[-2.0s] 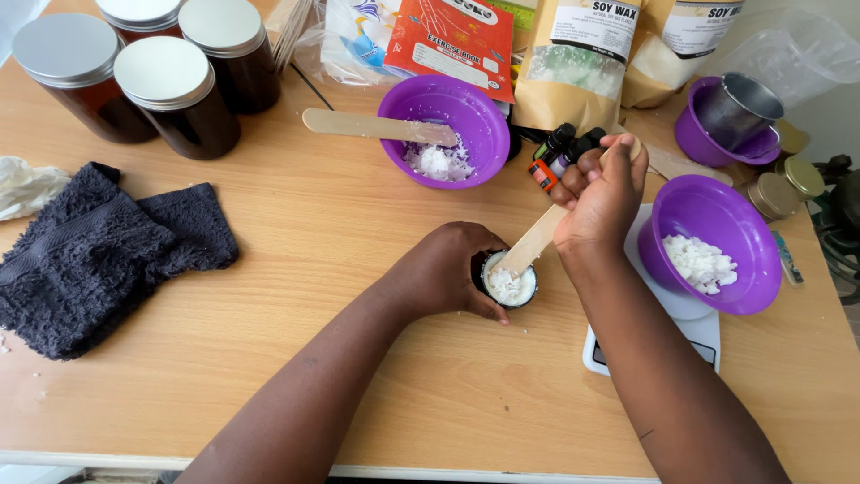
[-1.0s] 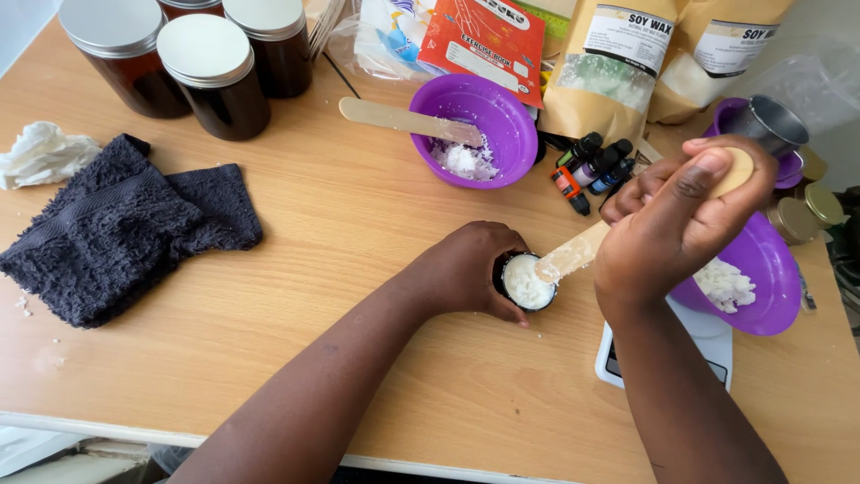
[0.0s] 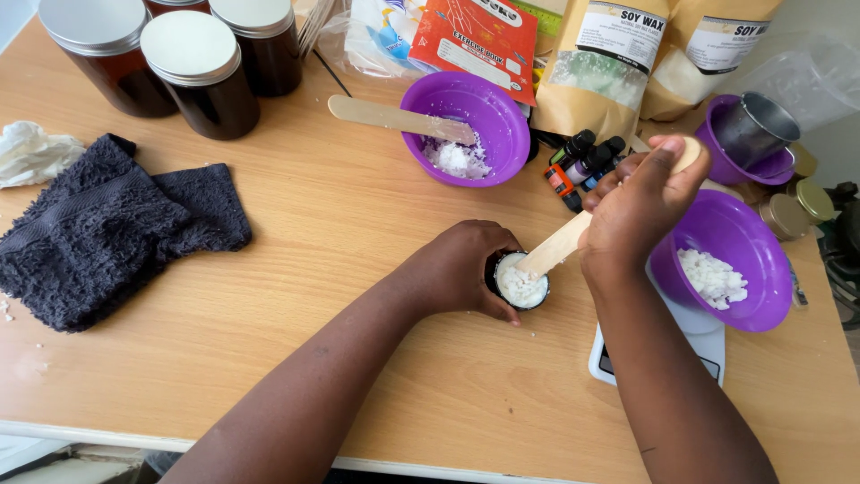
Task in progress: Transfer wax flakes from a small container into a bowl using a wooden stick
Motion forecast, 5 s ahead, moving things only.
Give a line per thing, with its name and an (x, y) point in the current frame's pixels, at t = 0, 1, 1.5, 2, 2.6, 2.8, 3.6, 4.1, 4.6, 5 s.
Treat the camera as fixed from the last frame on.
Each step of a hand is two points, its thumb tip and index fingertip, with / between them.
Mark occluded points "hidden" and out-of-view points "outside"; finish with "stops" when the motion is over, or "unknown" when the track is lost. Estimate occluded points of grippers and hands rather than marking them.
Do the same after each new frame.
flat wooden stick: (591, 223) (625, 236) (617, 225) (608, 223) (596, 223) (591, 226) (622, 261) (612, 242) (613, 223) (602, 218)
right hand: (676, 145)/(655, 146) (734, 165)/(707, 163) (702, 143)/(687, 131) (687, 142)/(677, 127) (662, 150)/(654, 139) (658, 157)/(650, 151) (709, 228)/(696, 207) (695, 189)/(677, 179) (709, 149)/(683, 152) (689, 140)/(667, 140)

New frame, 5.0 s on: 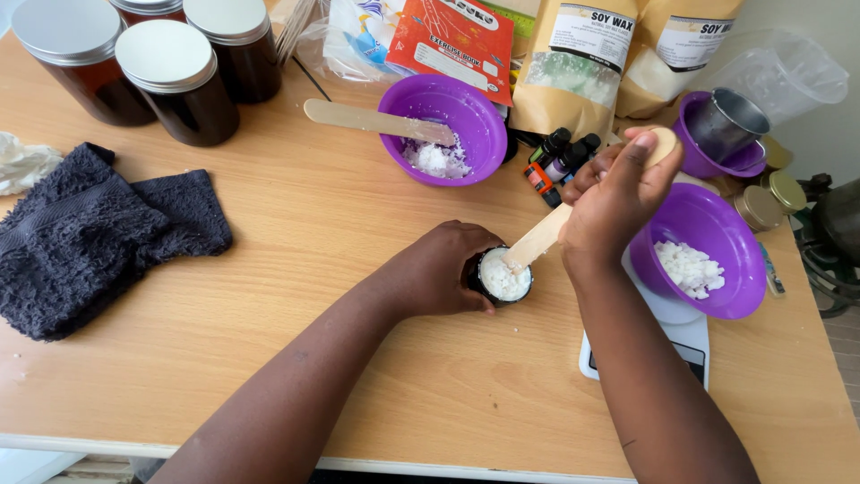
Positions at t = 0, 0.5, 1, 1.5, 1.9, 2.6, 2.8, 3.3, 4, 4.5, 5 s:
flat wooden stick: (575, 212) (584, 222) (593, 235) (581, 240) (582, 219) (567, 205) (562, 208) (585, 213) (594, 227) stops
left hand: (495, 317)/(505, 252) (490, 328)/(504, 245) (492, 320)/(501, 254) (493, 321)/(504, 253) (491, 318)/(504, 252) (492, 316)/(506, 248) (492, 317)/(506, 249) (477, 305)/(511, 237) (487, 311)/(509, 253) (492, 317)/(503, 253) (493, 319)/(501, 254)
right hand: (653, 134)/(633, 135) (670, 153)/(643, 161) (692, 192)/(662, 196) (662, 203)/(641, 203) (670, 153)/(642, 162) (636, 119)/(611, 131) (624, 126)/(602, 139) (673, 136)/(645, 147) (688, 163)/(662, 168) (700, 160)/(672, 170) (693, 161)/(667, 171)

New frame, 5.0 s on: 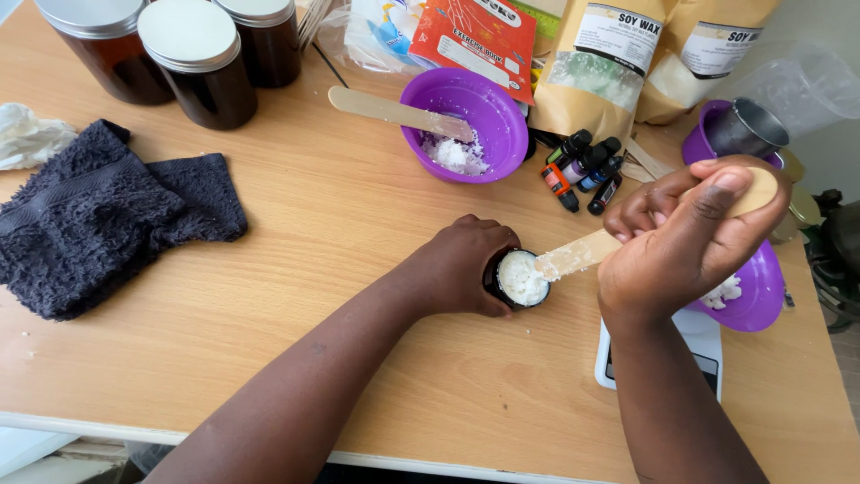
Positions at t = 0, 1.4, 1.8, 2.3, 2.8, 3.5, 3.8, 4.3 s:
small dark jar of white wax: (520, 278) (518, 278) (518, 277) (532, 269) (503, 123) (511, 81) (511, 75) (511, 73)
flat wooden stick: (629, 234) (598, 212) (585, 210) (631, 198) (636, 129) (608, 140) stops
left hand: (505, 322)/(516, 256) (504, 321)/(518, 256) (503, 316)/(516, 249) (527, 307)/(522, 249) (487, 154)/(513, 95) (470, 90)/(512, 81) (457, 87)/(520, 70) (457, 83)/(521, 64)
right hand: (738, 172)/(705, 181) (679, 128)/(652, 140) (652, 127)/(629, 138) (701, 138)/(691, 134) (705, 125)/(681, 118) (647, 150)/(645, 152) (652, 155)/(654, 158) (640, 156)/(644, 157)

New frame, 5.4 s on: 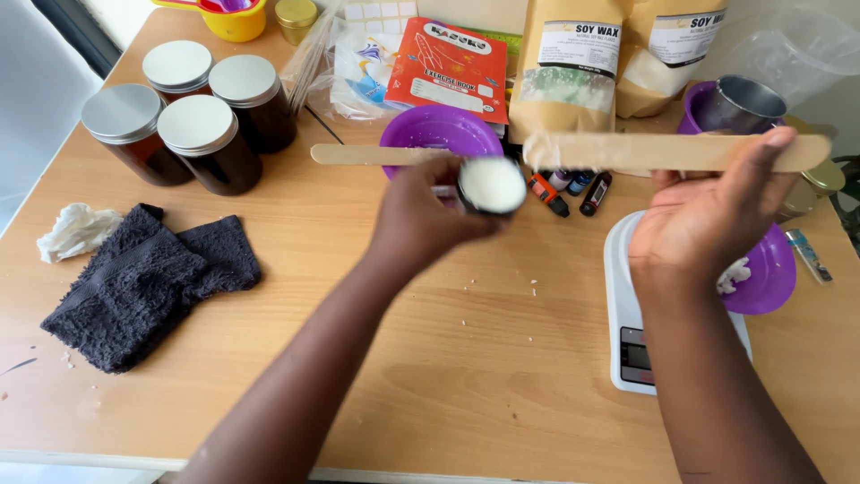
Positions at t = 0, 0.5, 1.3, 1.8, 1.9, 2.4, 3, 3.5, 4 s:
small dark jar of white wax: (490, 188) (511, 297) stops
flat wooden stick: (669, 152) (623, 201) (582, 235) (578, 228) (578, 226) (577, 220) (574, 219) (572, 220) (567, 220)
left hand: (501, 229)/(480, 178) (503, 336)/(512, 276) (512, 340)/(507, 272) stops
right hand: (783, 143)/(759, 137) (686, 146)/(683, 144) (650, 193)/(648, 184) (642, 171)/(637, 157) (640, 167)/(634, 154) (636, 159)/(627, 145) (630, 152)/(622, 136) (624, 147)/(614, 136) (617, 144)/(604, 137)

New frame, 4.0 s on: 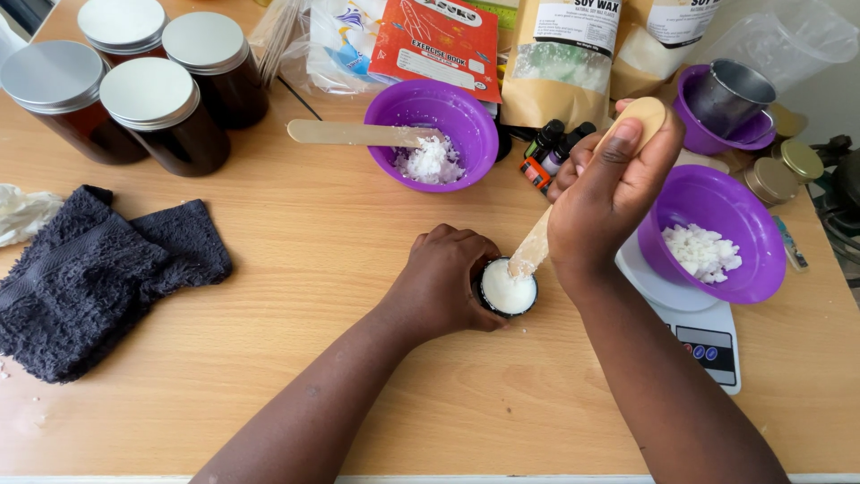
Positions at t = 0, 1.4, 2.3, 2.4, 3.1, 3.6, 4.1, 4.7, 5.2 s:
flat wooden stick: (572, 206) (543, 211) (613, 210) (610, 211) (588, 212) (568, 206) (556, 206) (563, 213) (609, 217)
right hand: (633, 123)/(616, 115) (584, 132)/(569, 128) (707, 135)/(688, 130) (703, 137)/(685, 131) (656, 138)/(647, 116) (623, 123)/(608, 113) (604, 124)/(591, 110) (615, 139)/(602, 135) (689, 144)/(684, 132)

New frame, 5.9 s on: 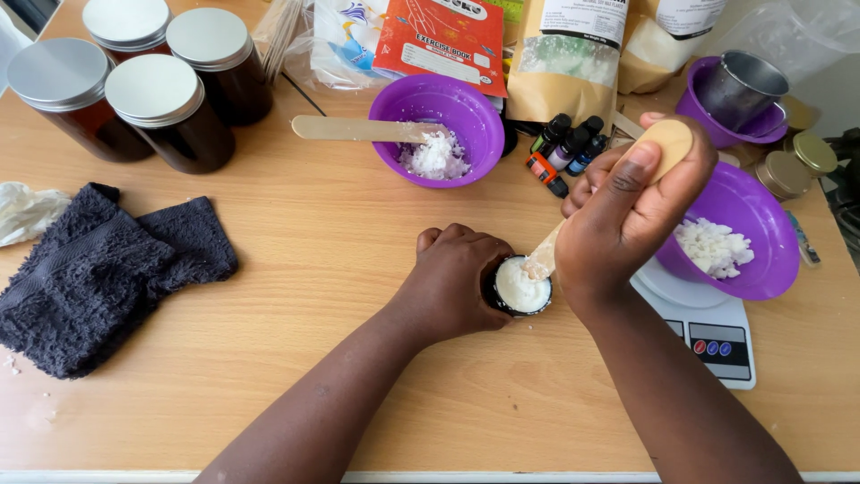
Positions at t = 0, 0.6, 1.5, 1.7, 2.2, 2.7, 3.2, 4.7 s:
flat wooden stick: (591, 215) (577, 204) (603, 208) (617, 211) (624, 212) (614, 214) (599, 214) (614, 210)
left hand: (507, 324)/(511, 265) (505, 322)/(511, 265) (494, 317)/(522, 243) (512, 322)/(514, 245) (512, 325)/(518, 261) (513, 323)/(513, 262) (511, 324)/(510, 263) (516, 322)/(519, 256)
right hand: (649, 146)/(647, 124) (629, 125)/(619, 112) (671, 130)/(658, 119) (695, 138)/(682, 125) (698, 146)/(690, 129) (689, 145)/(679, 132) (659, 141)/(654, 124) (691, 137)/(682, 125)

